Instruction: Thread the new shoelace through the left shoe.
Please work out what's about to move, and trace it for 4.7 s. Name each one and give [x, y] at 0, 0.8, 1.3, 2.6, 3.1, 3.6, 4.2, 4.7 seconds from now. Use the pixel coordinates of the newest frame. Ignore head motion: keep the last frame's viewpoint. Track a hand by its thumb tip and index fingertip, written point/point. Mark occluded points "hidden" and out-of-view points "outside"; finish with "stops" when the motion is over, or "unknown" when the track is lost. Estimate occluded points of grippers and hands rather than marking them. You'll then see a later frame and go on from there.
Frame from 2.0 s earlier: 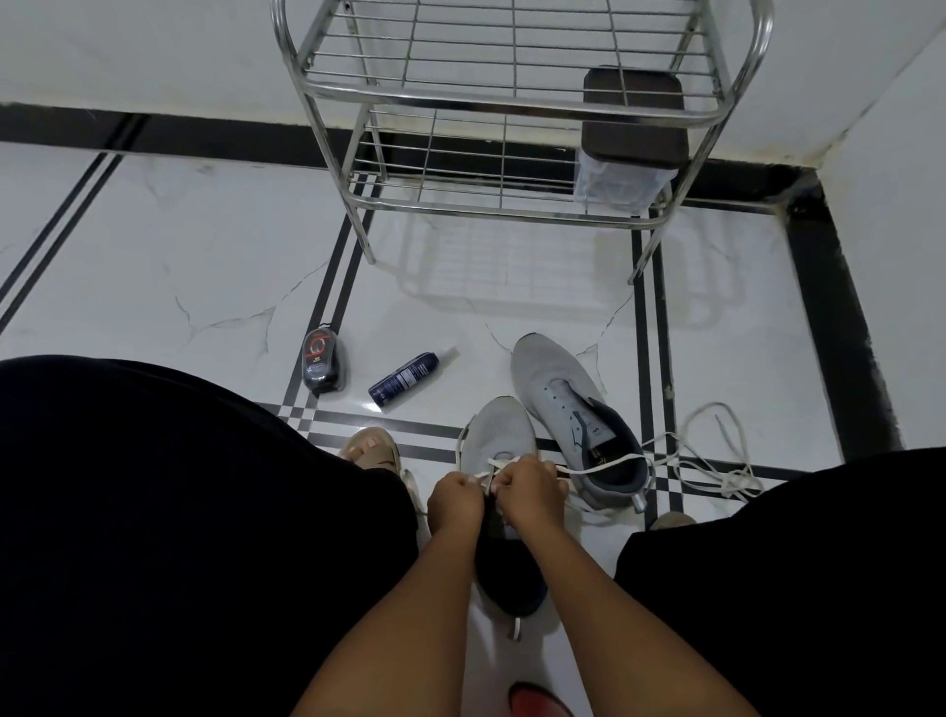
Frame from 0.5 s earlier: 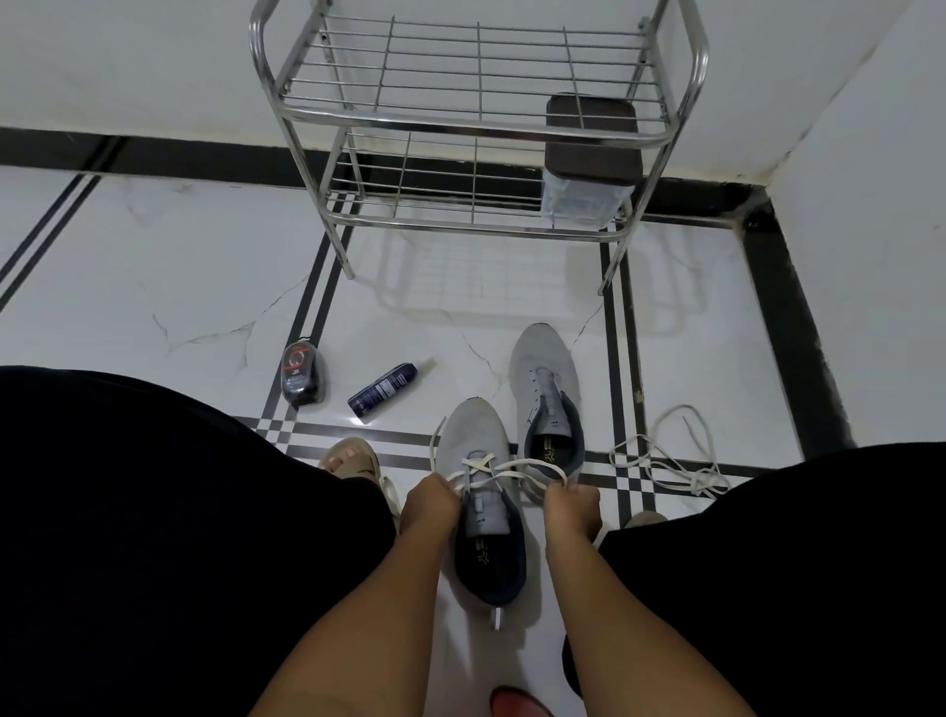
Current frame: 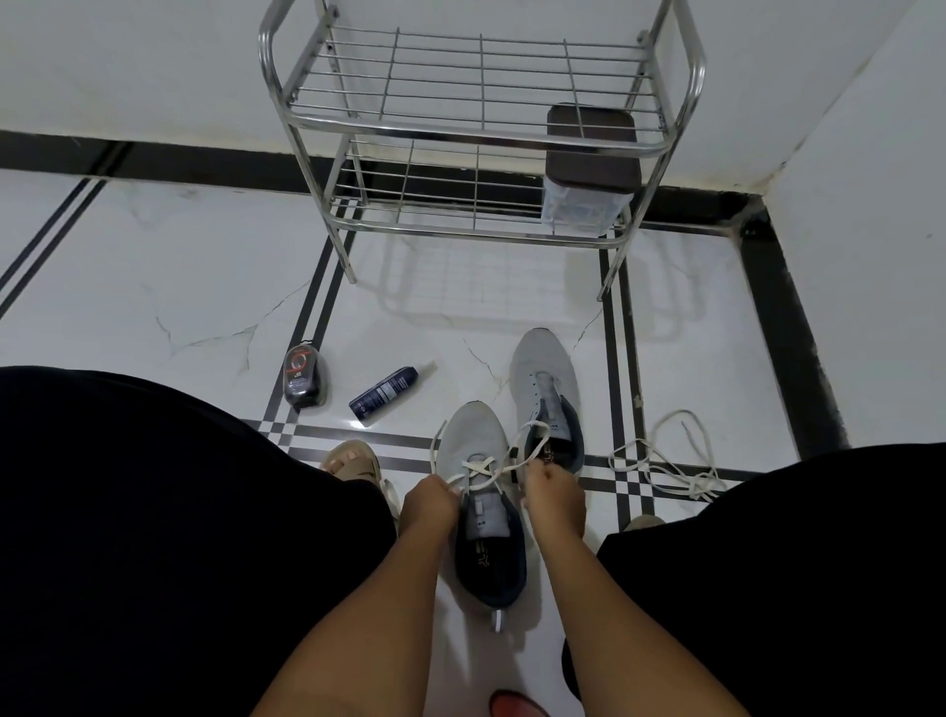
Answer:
white shoelace: [486, 470] [483, 468] [477, 473] [481, 471] [477, 471] [469, 458] [470, 461] [482, 468]
left hand: [454, 487]/[445, 496] [431, 459]/[427, 441] [414, 496]/[406, 489] [453, 468]/[453, 470] [446, 482]/[441, 487] [483, 409]/[488, 406] [436, 396]/[436, 401] [396, 437]/[366, 448]
right hand: [536, 463]/[520, 482] [520, 496]/[525, 497] [524, 501]/[528, 502] [518, 502]/[526, 499] [510, 502]/[514, 502] [467, 441]/[465, 429] [492, 433]/[491, 451] [551, 441]/[538, 411]

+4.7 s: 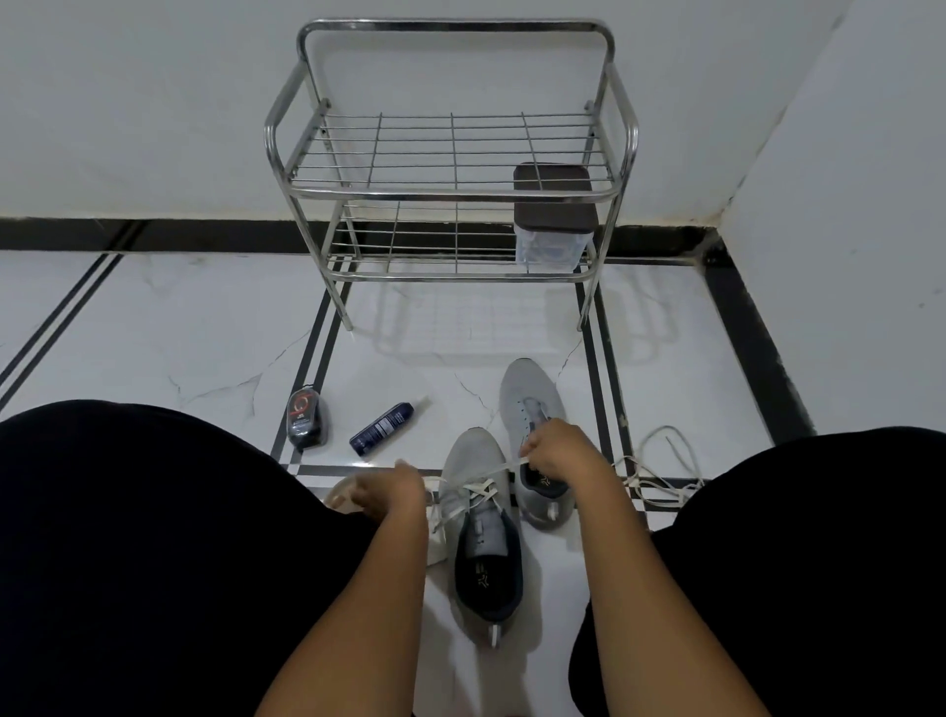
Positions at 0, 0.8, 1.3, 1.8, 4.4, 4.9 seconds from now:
left hand: [395, 464]/[367, 477] [483, 477]/[486, 487] [483, 477]/[485, 483] [479, 492]/[477, 502] [430, 521]/[419, 520] [434, 496]/[437, 499]
right hand: [537, 456]/[524, 431] [530, 465]/[526, 437] [511, 475]/[505, 478] [497, 500]/[496, 504] unknown

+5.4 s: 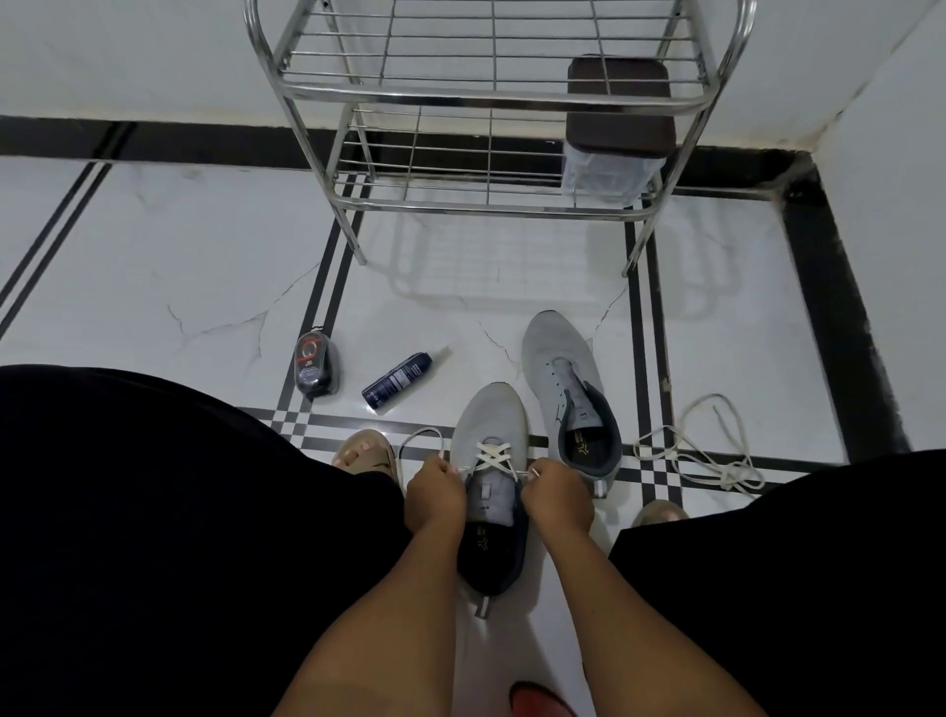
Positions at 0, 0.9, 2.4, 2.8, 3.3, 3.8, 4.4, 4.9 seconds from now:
left hand: [448, 465]/[449, 473] [450, 489]/[456, 484] [406, 450]/[411, 448] [440, 441]/[441, 452] [380, 437]/[381, 445] [452, 481]/[443, 484] [455, 448]/[458, 462] [464, 422]/[465, 429]
right hand: [535, 481]/[529, 476] [500, 476]/[487, 480] [527, 519]/[531, 513] [521, 486]/[513, 475] [529, 482]/[526, 476] [528, 484]/[525, 478] [516, 477]/[517, 471] [498, 446]/[488, 435]

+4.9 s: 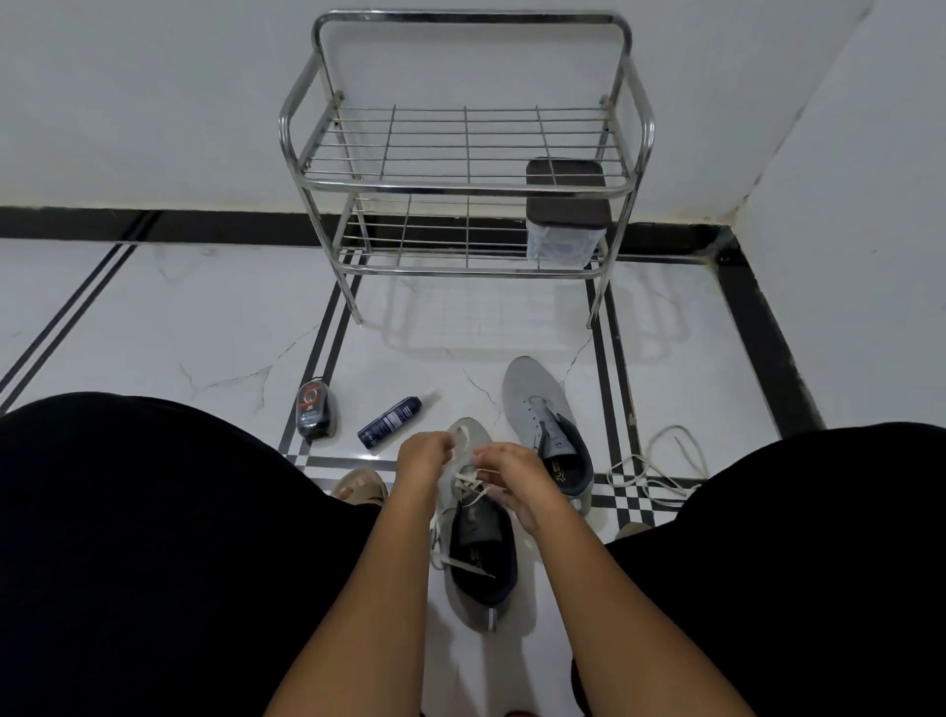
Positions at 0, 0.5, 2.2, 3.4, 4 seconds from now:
left hand: [450, 447]/[451, 451] [439, 485]/[447, 484] [405, 472]/[370, 482] [483, 502]/[480, 502] [484, 504]/[483, 495]
right hand: [481, 465]/[471, 456] [504, 490]/[496, 490] [521, 488]/[505, 484] [508, 521]/[495, 518] [501, 509]/[498, 504]

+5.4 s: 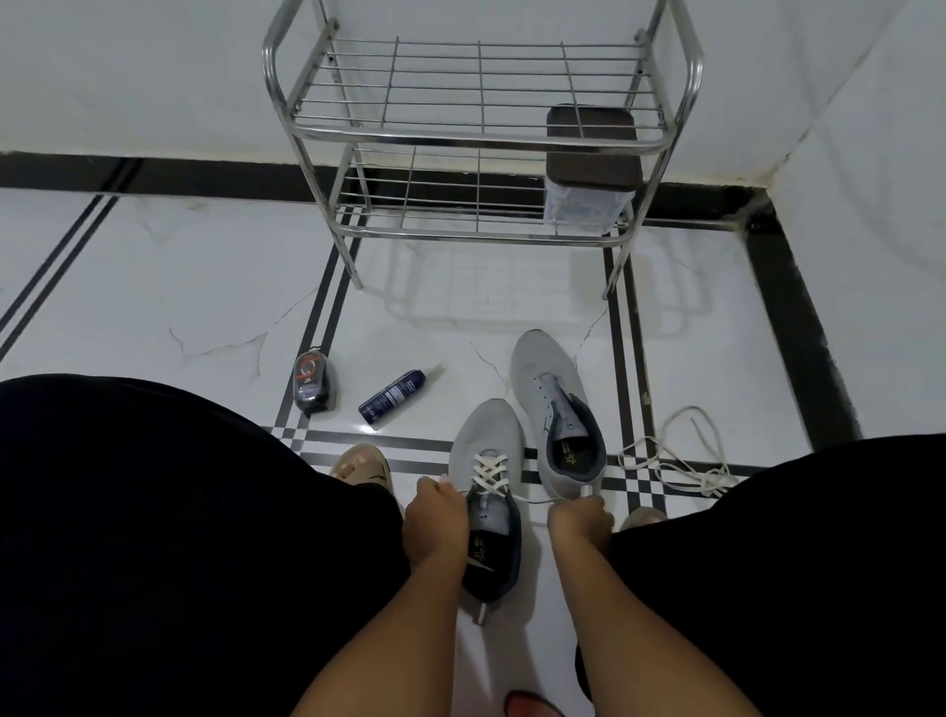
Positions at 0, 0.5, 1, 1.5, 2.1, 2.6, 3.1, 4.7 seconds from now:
left hand: [441, 482]/[440, 494] [451, 493]/[459, 496] [439, 487]/[442, 492] [443, 527]/[429, 527] [451, 510]/[455, 504] [452, 512]/[458, 511] [454, 499]/[463, 501] [422, 511]/[403, 501]
right hand: [568, 508]/[581, 512] [509, 494]/[506, 484] [526, 490]/[524, 496] [518, 472]/[526, 474] [491, 436]/[483, 434] [487, 495]/[479, 495] [484, 487]/[474, 484] [524, 489]/[517, 490]

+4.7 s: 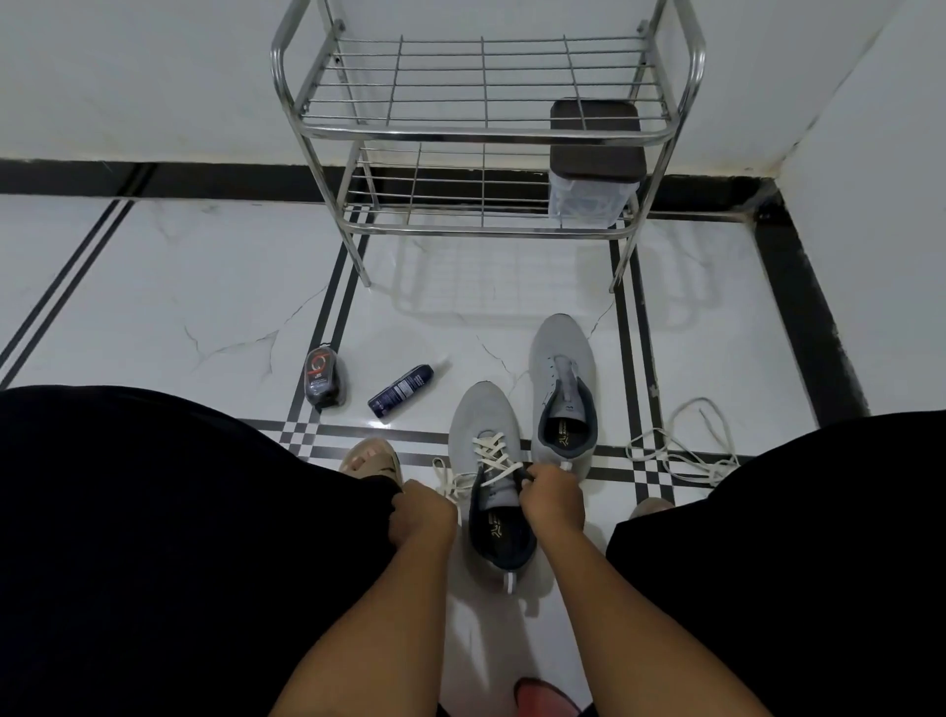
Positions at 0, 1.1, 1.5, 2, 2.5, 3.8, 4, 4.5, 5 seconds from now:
left hand: [431, 501]/[413, 491] [464, 469]/[459, 478] [466, 434]/[479, 435] [477, 417]/[482, 412] [418, 433]/[421, 426] [489, 460]/[490, 467] [492, 467]/[491, 477] [500, 471]/[498, 483] [484, 494]/[454, 478]
right hand: [531, 480]/[525, 481] [524, 478]/[521, 478] [489, 445]/[482, 448] [487, 442]/[476, 445] [541, 457]/[538, 464] [510, 492]/[510, 496] [526, 492]/[514, 489] [525, 491]/[511, 485] [530, 489]/[523, 480]

